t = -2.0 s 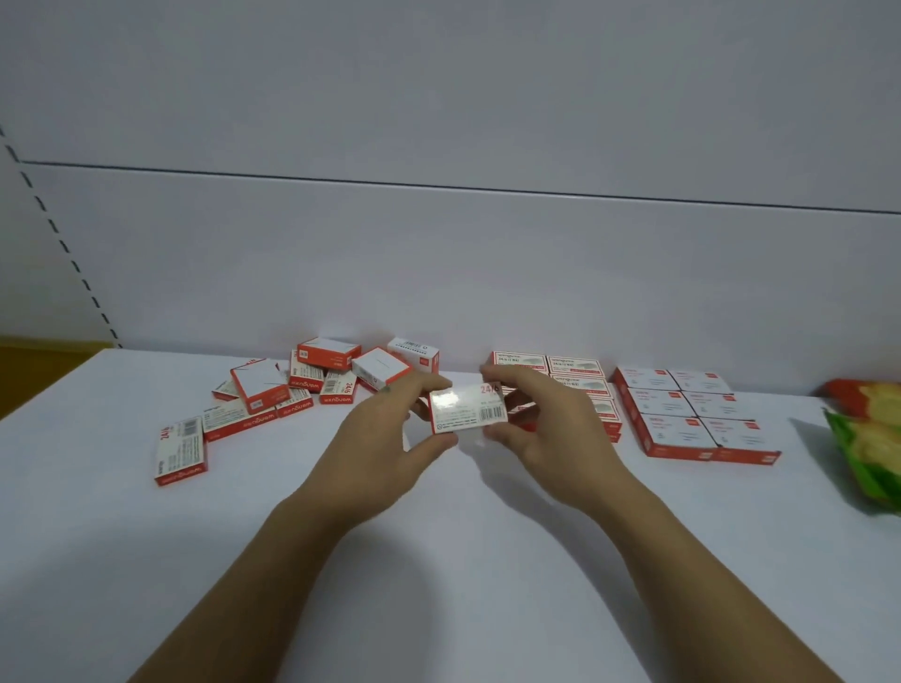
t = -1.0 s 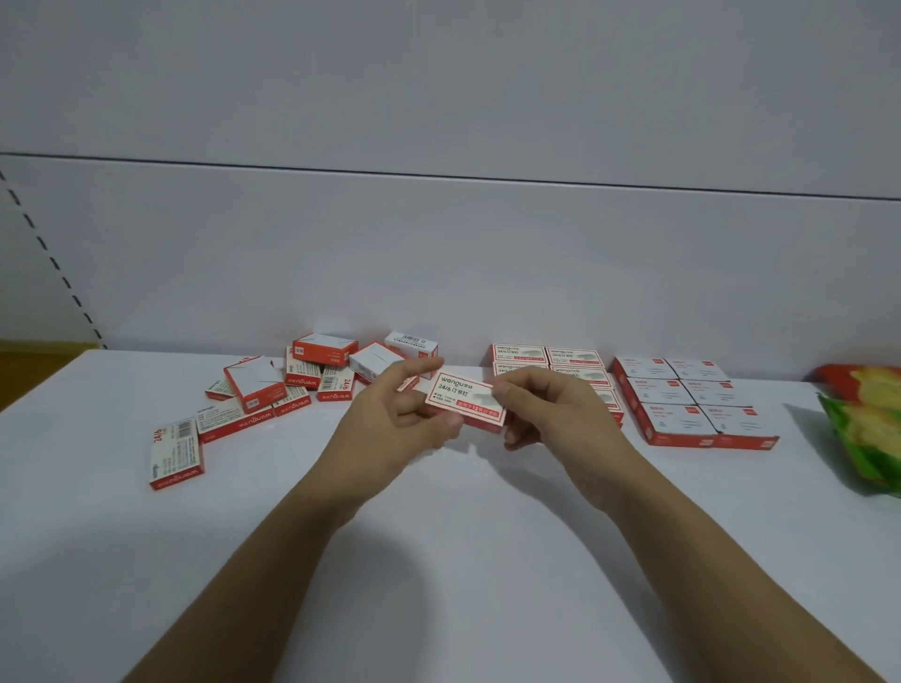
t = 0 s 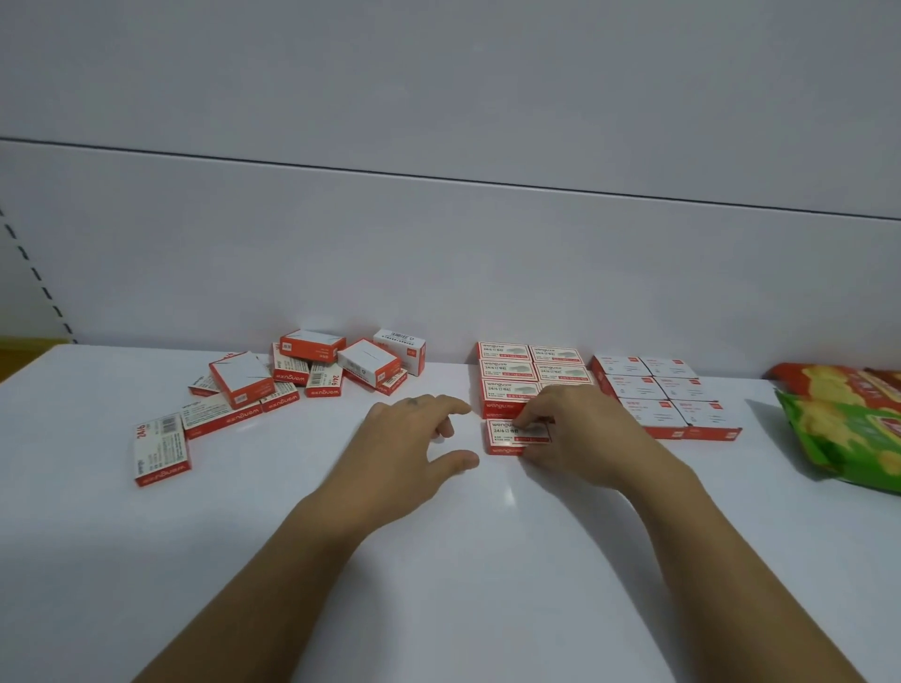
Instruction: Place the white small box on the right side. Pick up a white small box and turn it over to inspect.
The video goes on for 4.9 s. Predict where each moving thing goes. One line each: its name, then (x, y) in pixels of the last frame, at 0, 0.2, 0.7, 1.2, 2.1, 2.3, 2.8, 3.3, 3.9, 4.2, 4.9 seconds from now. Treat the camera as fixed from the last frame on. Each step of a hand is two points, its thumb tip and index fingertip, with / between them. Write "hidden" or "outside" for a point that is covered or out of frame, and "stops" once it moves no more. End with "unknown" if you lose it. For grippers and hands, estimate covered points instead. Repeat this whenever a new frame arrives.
flat red-and-white staple box: (160, 449) (160, 449) (160, 449) (160, 449) (158, 447) (159, 448) (138, 423) (341, 372) (462, 393) (466, 395) (474, 384)
left hand: (482, 450)/(474, 397) (484, 442)/(477, 403) (486, 443)/(478, 408) (466, 438)/(458, 400) (217, 434)/(139, 413) (211, 440)/(123, 425) (175, 430)/(87, 399) (351, 396)/(314, 316) (447, 416)/(448, 353) (449, 419)/(449, 352) (459, 401)/(447, 348)
right hand: (519, 443)/(507, 418) (511, 430)/(503, 410) (509, 428)/(504, 407) (489, 426)/(495, 392) (259, 447)/(261, 385) (275, 445)/(281, 399) (273, 427)/(270, 377) (410, 390)/(401, 326) (480, 428)/(478, 336) (483, 418)/(474, 353) (496, 367)/(481, 386)

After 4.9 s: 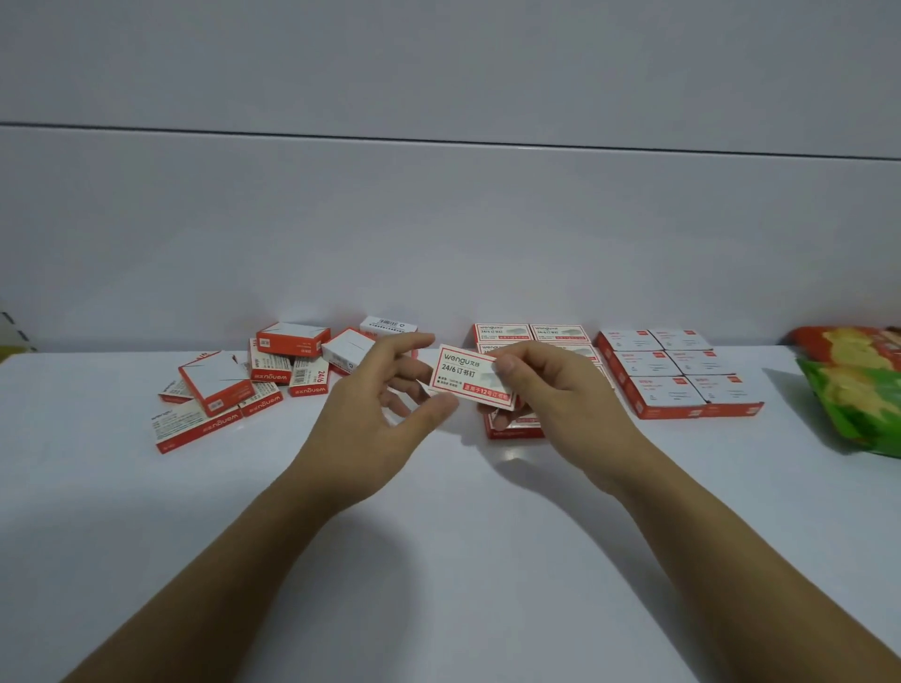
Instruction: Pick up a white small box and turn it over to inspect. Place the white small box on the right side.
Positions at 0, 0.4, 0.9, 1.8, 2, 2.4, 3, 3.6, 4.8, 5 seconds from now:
flat red-and-white staple box: (473, 377) (472, 386) (483, 395) (592, 413) (591, 415) (591, 415) (576, 417) hidden (588, 420) (588, 420)
flat red-and-white staple box: (194, 424) (194, 424) (194, 424) (194, 424) (194, 424) (194, 424) (194, 424) (194, 424) (207, 436) (239, 425)
left hand: (457, 399)/(441, 337) (465, 423)/(448, 347) (471, 423)/(458, 367) (501, 452)/(500, 393) (500, 452)/(499, 397) (500, 450)/(494, 399) (518, 448)/(514, 408) (372, 425)/(356, 378) (221, 449)/(187, 430) (249, 449)/(214, 410)
right hand: (496, 355)/(481, 378) (492, 361)/(476, 382) (477, 428)/(474, 358) (595, 423)/(587, 385) (585, 425)/(584, 395) (600, 416)/(591, 392) (592, 417)/(577, 406) (423, 419)/(427, 351) (268, 474)/(265, 392) (293, 435)/(288, 346)

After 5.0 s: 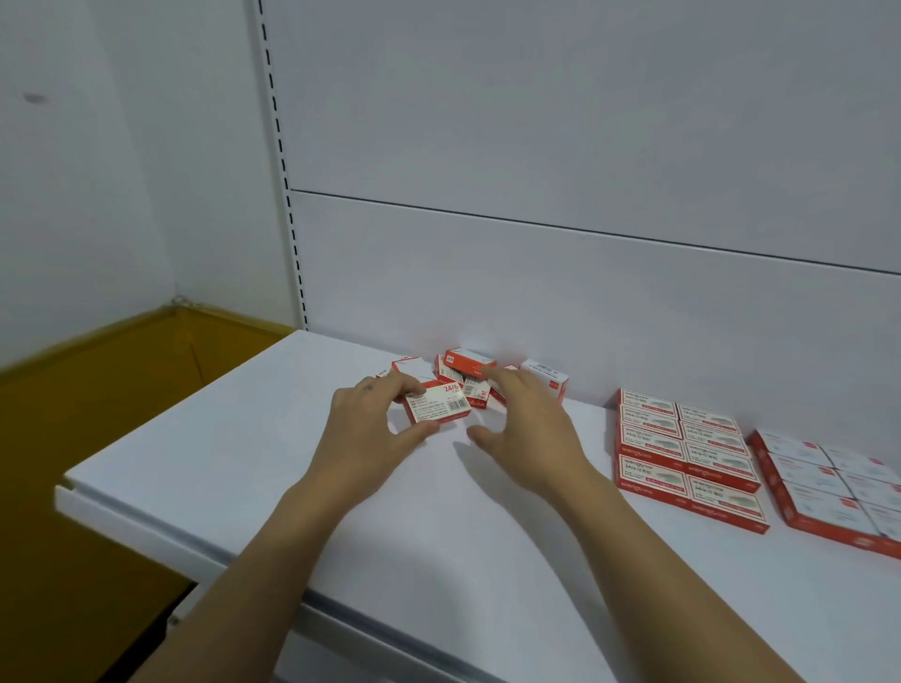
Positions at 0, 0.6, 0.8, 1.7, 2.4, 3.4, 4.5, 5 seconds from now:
flat red-and-white staple box: (436, 404) (651, 402) (733, 415) (812, 457) (794, 463) (790, 455) (671, 469) (667, 460)
left hand: (440, 422)/(426, 389) (641, 424)/(628, 378) (716, 433)/(718, 388) (819, 489)/(819, 444) (785, 485)/(787, 437) (768, 478)/(777, 432) (672, 485)/(662, 455) (667, 449)/(654, 417)
right hand: (468, 423)/(479, 361) (649, 426)/(650, 355) (727, 432)/(722, 384) (809, 457)/(805, 427) (823, 476)/(791, 444) (797, 454)/(777, 466) (749, 479)/(746, 456) (681, 464)/(682, 399)

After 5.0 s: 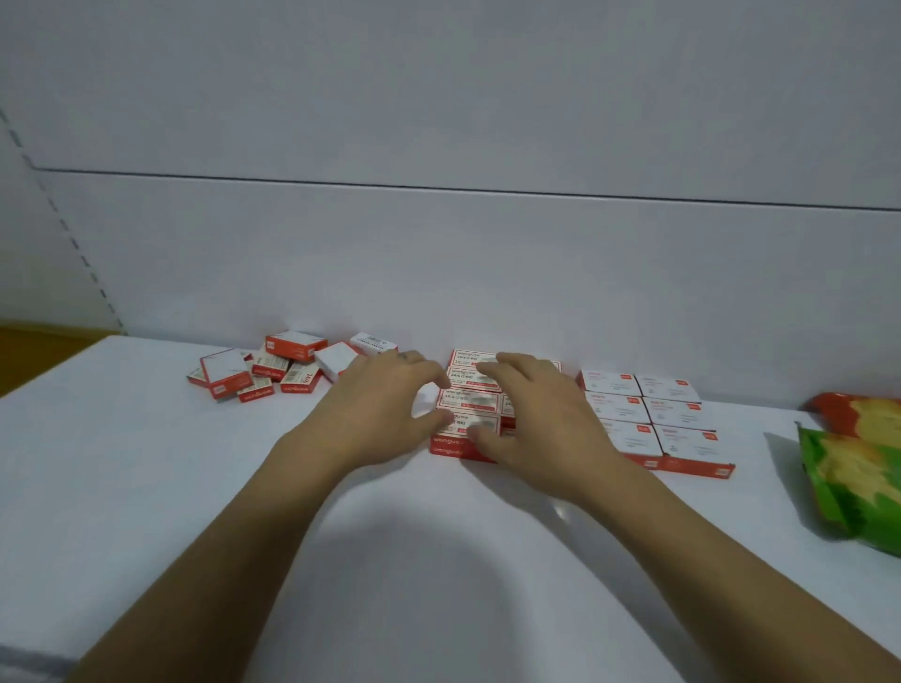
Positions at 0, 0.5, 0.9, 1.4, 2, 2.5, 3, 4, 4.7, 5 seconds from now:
thick white box with red sides: (373, 345) (371, 350) (365, 346) (377, 345) (502, 350) (583, 408) (589, 430) (646, 464) (626, 473) (628, 473)
left hand: (458, 409)/(453, 377) (304, 386)/(292, 364) (328, 386)/(322, 363) (345, 380)/(339, 352) (500, 392)/(492, 301) (572, 438)/(565, 373) (574, 462)/(561, 404) (589, 478)/(575, 434) (580, 480)/(573, 438) (576, 478)/(572, 437)
right hand: (467, 422)/(473, 354) (375, 363)/(384, 337) (378, 359)/(388, 353) (382, 352)/(392, 344) (519, 355)/(518, 341) (595, 416)/(599, 380) (584, 458)/(584, 402) (640, 482)/(628, 426) (610, 489)/(597, 434) (615, 487)/(604, 447)

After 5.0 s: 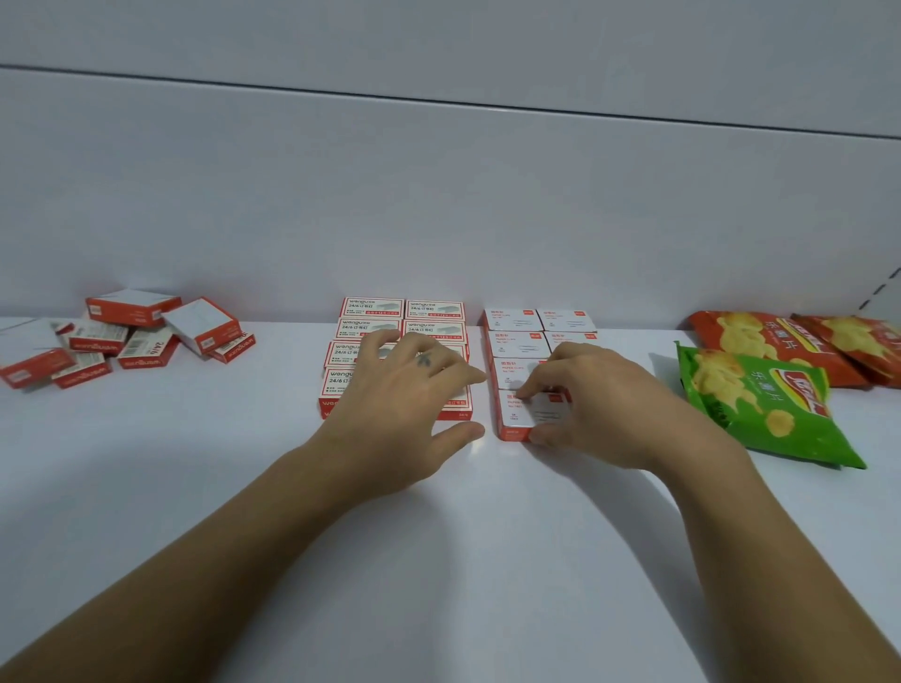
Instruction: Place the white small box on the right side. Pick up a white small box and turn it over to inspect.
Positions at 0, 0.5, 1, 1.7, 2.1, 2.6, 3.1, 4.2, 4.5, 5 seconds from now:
thick white box with red sides: (201, 325) (201, 325) (201, 325) (195, 325) (189, 323) (240, 271) (484, 293) (500, 337) (499, 337) (488, 350)
left hand: (482, 424)/(476, 382) (486, 412)/(483, 364) (415, 352)/(404, 298) (117, 380)/(73, 322) (112, 352)/(84, 300) (190, 292)/(172, 230) (460, 303)/(454, 220) (479, 352)/(467, 320) (479, 330)/(476, 321) (462, 326)/(465, 329)
right hand: (521, 427)/(510, 388) (523, 429)/(510, 387) (428, 357)/(423, 292) (184, 341)/(204, 307) (173, 333)/(197, 312) (229, 284)/(230, 255) (494, 314)/(495, 256) (528, 329)/(521, 321) (552, 308)/(519, 324) (496, 389)/(509, 300)

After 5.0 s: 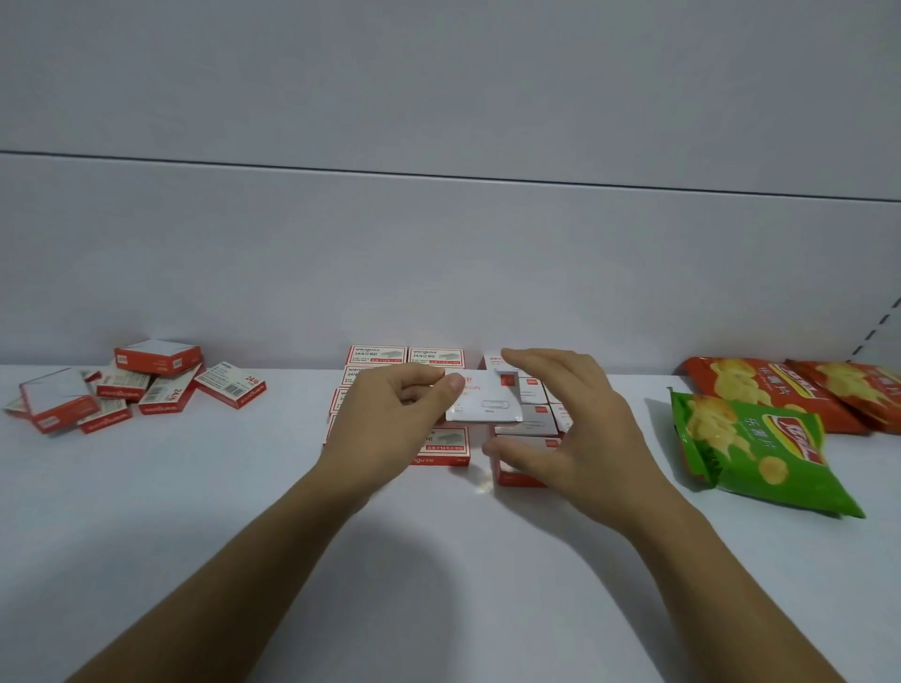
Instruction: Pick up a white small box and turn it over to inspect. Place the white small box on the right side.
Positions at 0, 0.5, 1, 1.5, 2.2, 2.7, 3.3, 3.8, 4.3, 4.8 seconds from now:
thick white box with red sides: (483, 397) (522, 420) (606, 453) (597, 459) stops
flat red-and-white staple box: (229, 384) (229, 384) (229, 384) (229, 384) (229, 384) (229, 384) (199, 384) (227, 366) (251, 382) (214, 382)
left hand: (457, 376)/(460, 378) (500, 410)/(497, 407) (517, 470)/(510, 434) (526, 489)/(519, 462) (453, 405)/(446, 360) (187, 398)/(178, 359) (47, 410)/(35, 362) (158, 372)/(166, 324) (216, 414)/(216, 330) (200, 400)/(205, 345)
right hand: (487, 437)/(500, 352) (525, 459)/(523, 401) (606, 471)/(593, 421) (601, 466)/(578, 432) (480, 395)/(476, 316) (250, 383)/(245, 310) (208, 399)/(230, 373) (249, 372)/(244, 334) (279, 402)/(265, 356) (250, 408)/(236, 354)

